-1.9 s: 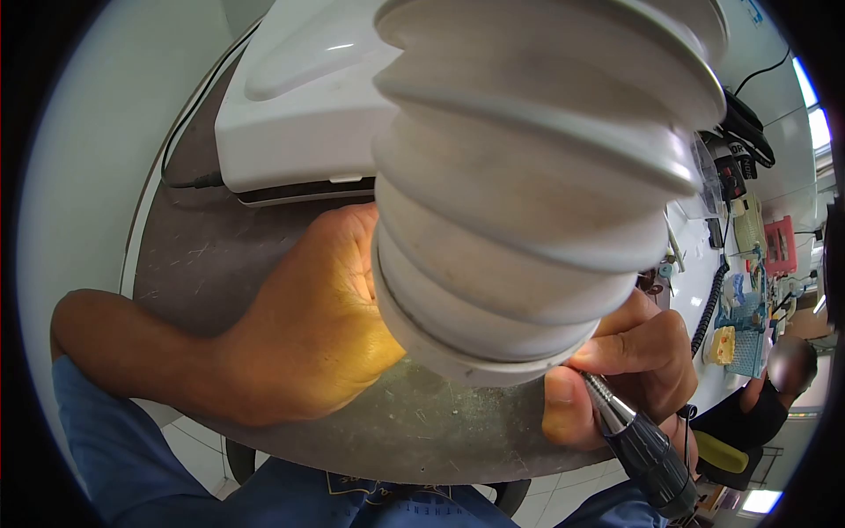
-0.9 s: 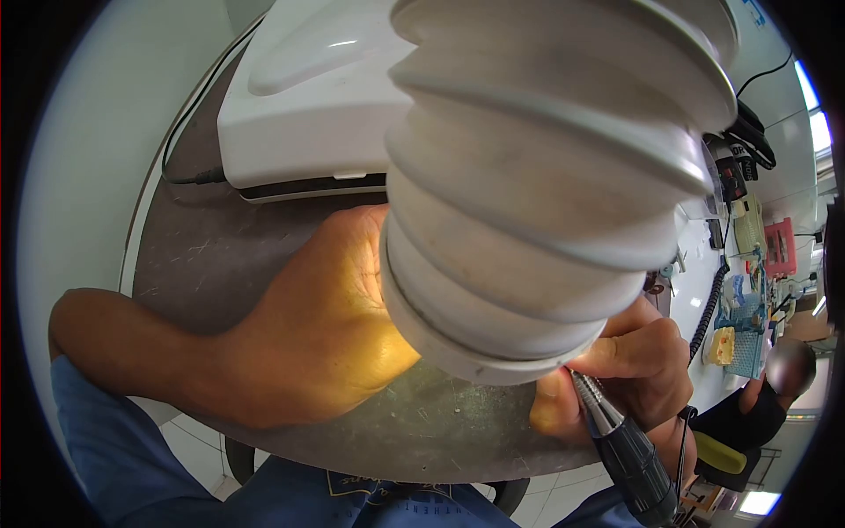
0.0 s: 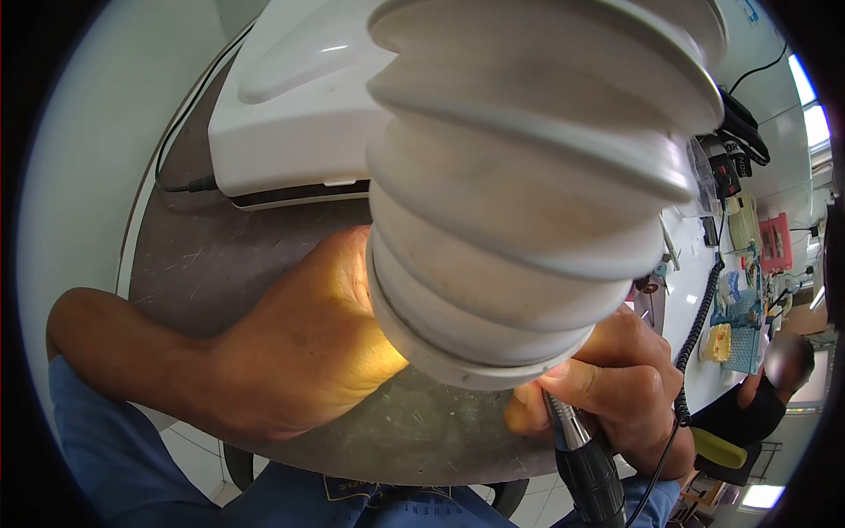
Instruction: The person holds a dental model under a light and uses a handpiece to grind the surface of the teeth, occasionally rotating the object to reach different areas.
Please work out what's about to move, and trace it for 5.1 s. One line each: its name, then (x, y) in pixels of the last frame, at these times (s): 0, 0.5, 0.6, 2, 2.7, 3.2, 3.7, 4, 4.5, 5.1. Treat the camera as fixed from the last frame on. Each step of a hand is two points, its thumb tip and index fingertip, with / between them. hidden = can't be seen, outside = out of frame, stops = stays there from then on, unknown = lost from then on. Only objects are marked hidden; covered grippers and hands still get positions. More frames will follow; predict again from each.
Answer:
black and silver dental handpiece: (584, 466) (579, 466) (582, 466) (633, 437) (633, 436) (649, 417) (641, 418) stops
left hand: (481, 323)/(509, 289) (474, 350)/(488, 295) (469, 349)/(484, 293) (460, 336)/(496, 264) (477, 327)/(492, 262) (459, 338)/(497, 284) (461, 340)/(492, 285) (457, 344)/(483, 292) (461, 342)/(488, 292) (457, 341)/(480, 304)
right hand: (496, 394)/(542, 366) (502, 387)/(542, 359) (504, 385)/(548, 357) (510, 386)/(554, 351) (516, 369)/(566, 347) (527, 385)/(561, 348) (517, 371)/(556, 344) (522, 375)/(560, 346) (511, 415)/(551, 352) (514, 411)/(552, 360)

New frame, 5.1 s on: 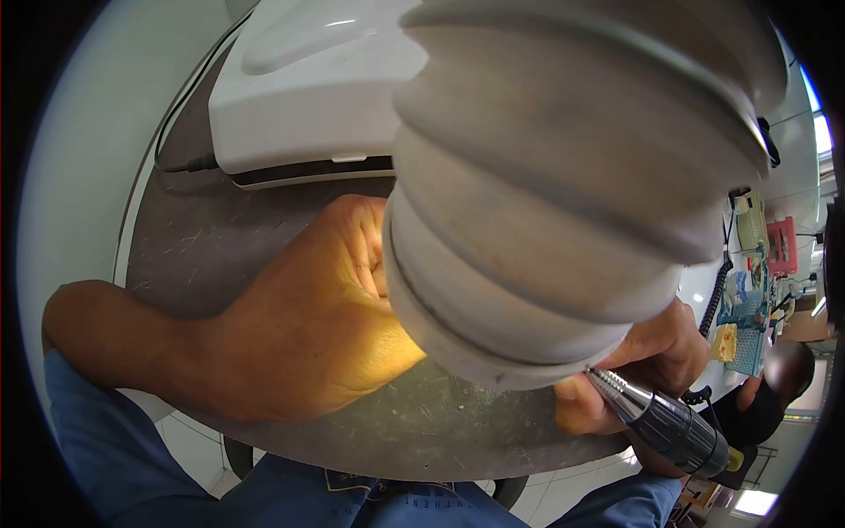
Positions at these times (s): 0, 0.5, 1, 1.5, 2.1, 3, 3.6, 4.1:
black and silver dental handpiece: (657, 418) (663, 419) (661, 420) (656, 430) (667, 414) (636, 409) (666, 434) (639, 455)
left hand: (473, 333)/(498, 295) (484, 334)/(514, 275) (470, 337)/(499, 289) (495, 336)/(518, 265) (492, 337)/(483, 263) (535, 366)/(519, 278) (516, 352)/(498, 291) (474, 341)/(456, 242)
right hand: (529, 408)/(572, 356) (541, 375)/(586, 350) (537, 403)/(581, 353) (532, 414)/(574, 359) (561, 389)/(617, 325) (548, 339)/(603, 292) (577, 370)/(621, 329) (534, 405)/(563, 358)

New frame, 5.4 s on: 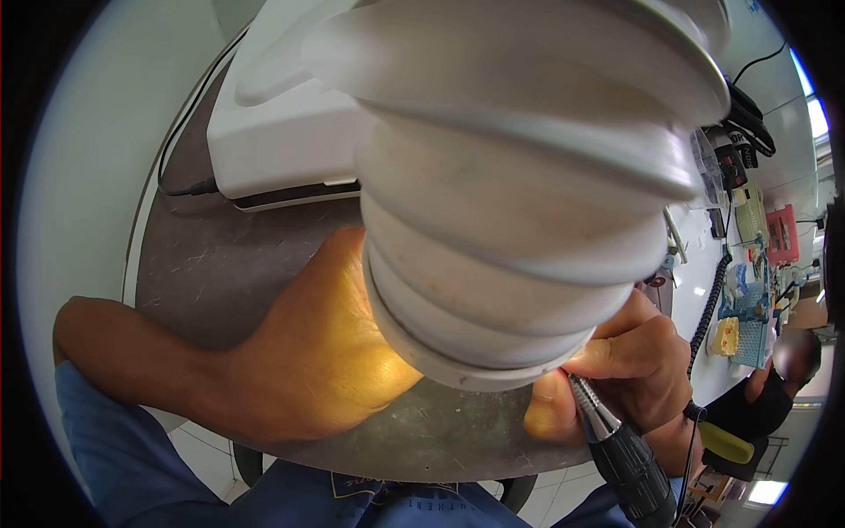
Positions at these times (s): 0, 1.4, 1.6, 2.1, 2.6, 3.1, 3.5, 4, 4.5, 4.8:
black and silver dental handpiece: (618, 450) (617, 445) (624, 440) (626, 440) (617, 447) (618, 448) (620, 445) (624, 440) (626, 439) (635, 433)
right hand: (515, 408)/(550, 355) (509, 405)/(555, 341) (514, 394)/(569, 342) (517, 402)/(557, 337) (507, 408)/(549, 351) (507, 406)/(551, 347) (510, 409)/(556, 349) (511, 405)/(564, 342) (517, 361)/(554, 344) (530, 377)/(573, 339)

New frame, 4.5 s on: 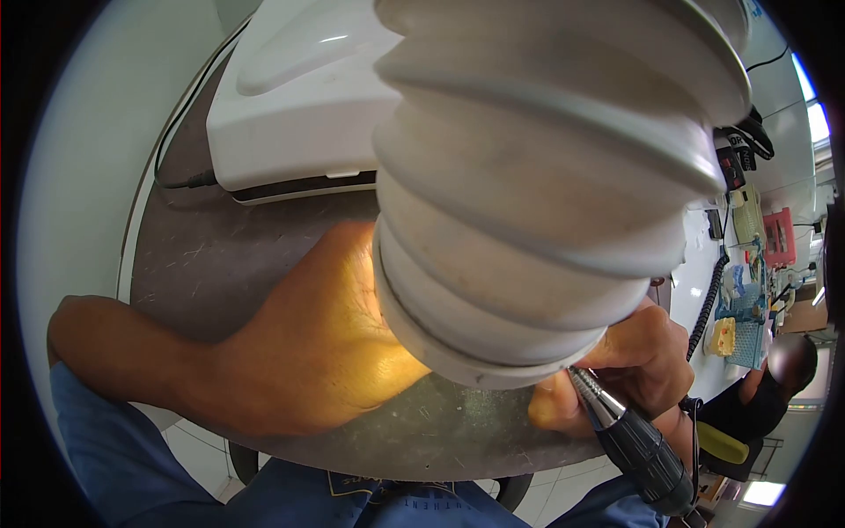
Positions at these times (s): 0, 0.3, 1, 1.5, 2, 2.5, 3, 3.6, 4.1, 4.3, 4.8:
black and silver dental handpiece: (629, 436) (637, 430) (655, 415) (663, 415) (665, 408) (668, 390) (662, 393) (662, 397) stops
left hand: (482, 358)/(482, 269) (479, 369)/(485, 284) (468, 358)/(485, 291) (463, 347)/(486, 274) (465, 364)/(482, 298) (467, 366)/(476, 250) (464, 359)/(467, 259) (468, 357)/(480, 282) (487, 358)/(504, 322) (492, 359)/(495, 342) (490, 357)/(490, 346)
right hand: (520, 359)/(558, 341) (533, 374)/(576, 336) (530, 396)/(571, 349) (543, 397)/(580, 350) (543, 397)/(572, 353) (562, 398)/(573, 348) (546, 389)/(561, 355) (545, 390)/(553, 363) (540, 389)/(551, 357) stops

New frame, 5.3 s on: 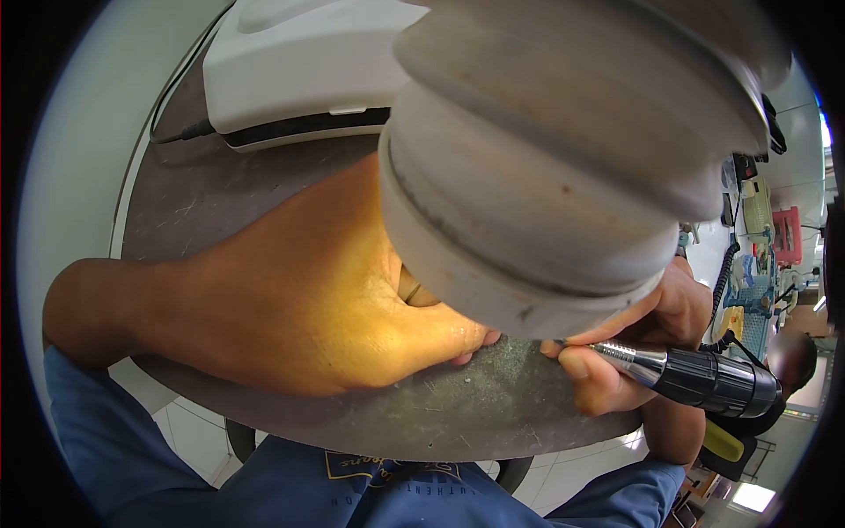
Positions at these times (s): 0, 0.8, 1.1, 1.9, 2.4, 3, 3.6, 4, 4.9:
black and silver dental handpiece: (685, 376) (670, 427) (650, 437) (647, 430) (653, 430) (652, 436) (652, 421) (657, 414) (649, 416)
left hand: (502, 322)/(500, 308) (479, 308)/(485, 265) (510, 316)/(513, 251) (498, 302)/(490, 298) (496, 300)/(491, 260) (507, 273)/(520, 187) (499, 290)/(518, 182) (509, 291)/(531, 192) (492, 298)/(515, 218)
right hand: (557, 366)/(569, 333) (551, 358)/(610, 331) (536, 366)/(589, 341) (532, 348)/(583, 315) (544, 360)/(602, 325) (536, 363)/(591, 335) (530, 340)/(575, 310) (533, 330)/(579, 305) (536, 324)/(582, 311)

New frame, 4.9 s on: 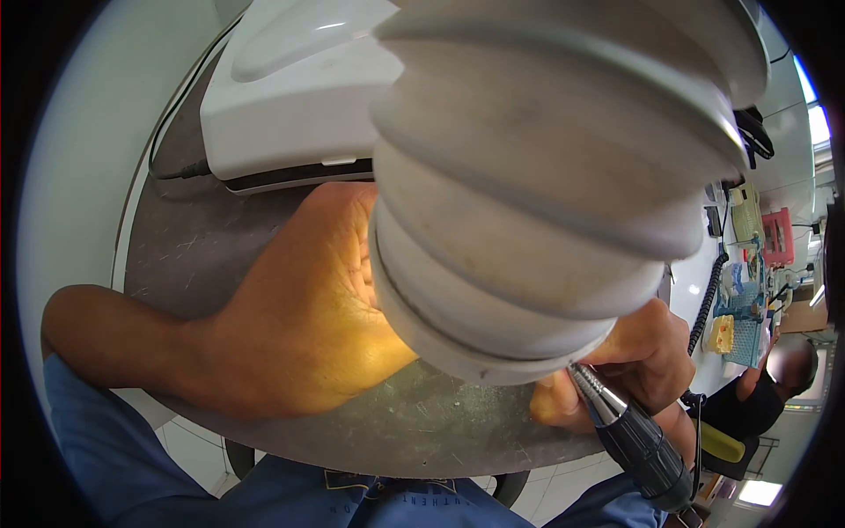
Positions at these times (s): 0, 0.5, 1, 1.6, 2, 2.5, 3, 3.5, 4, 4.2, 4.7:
left hand: (479, 332)/(500, 258) (487, 333)/(509, 251) (481, 339)/(509, 258) (465, 316)/(494, 257) (497, 325)/(508, 262) (498, 320)/(508, 250) (477, 327)/(500, 255) (483, 337)/(507, 257) (487, 317)/(497, 244) (473, 312)/(482, 251) (499, 340)/(496, 232)
right hand: (522, 353)/(563, 341) (517, 361)/(555, 343) (516, 362)/(546, 343) (516, 355)/(549, 340) (516, 358)/(544, 334) (512, 359)/(546, 338) (493, 425)/(547, 347) (514, 363)/(548, 336) (520, 357)/(562, 332) (521, 363)/(560, 332) (515, 365)/(553, 333)

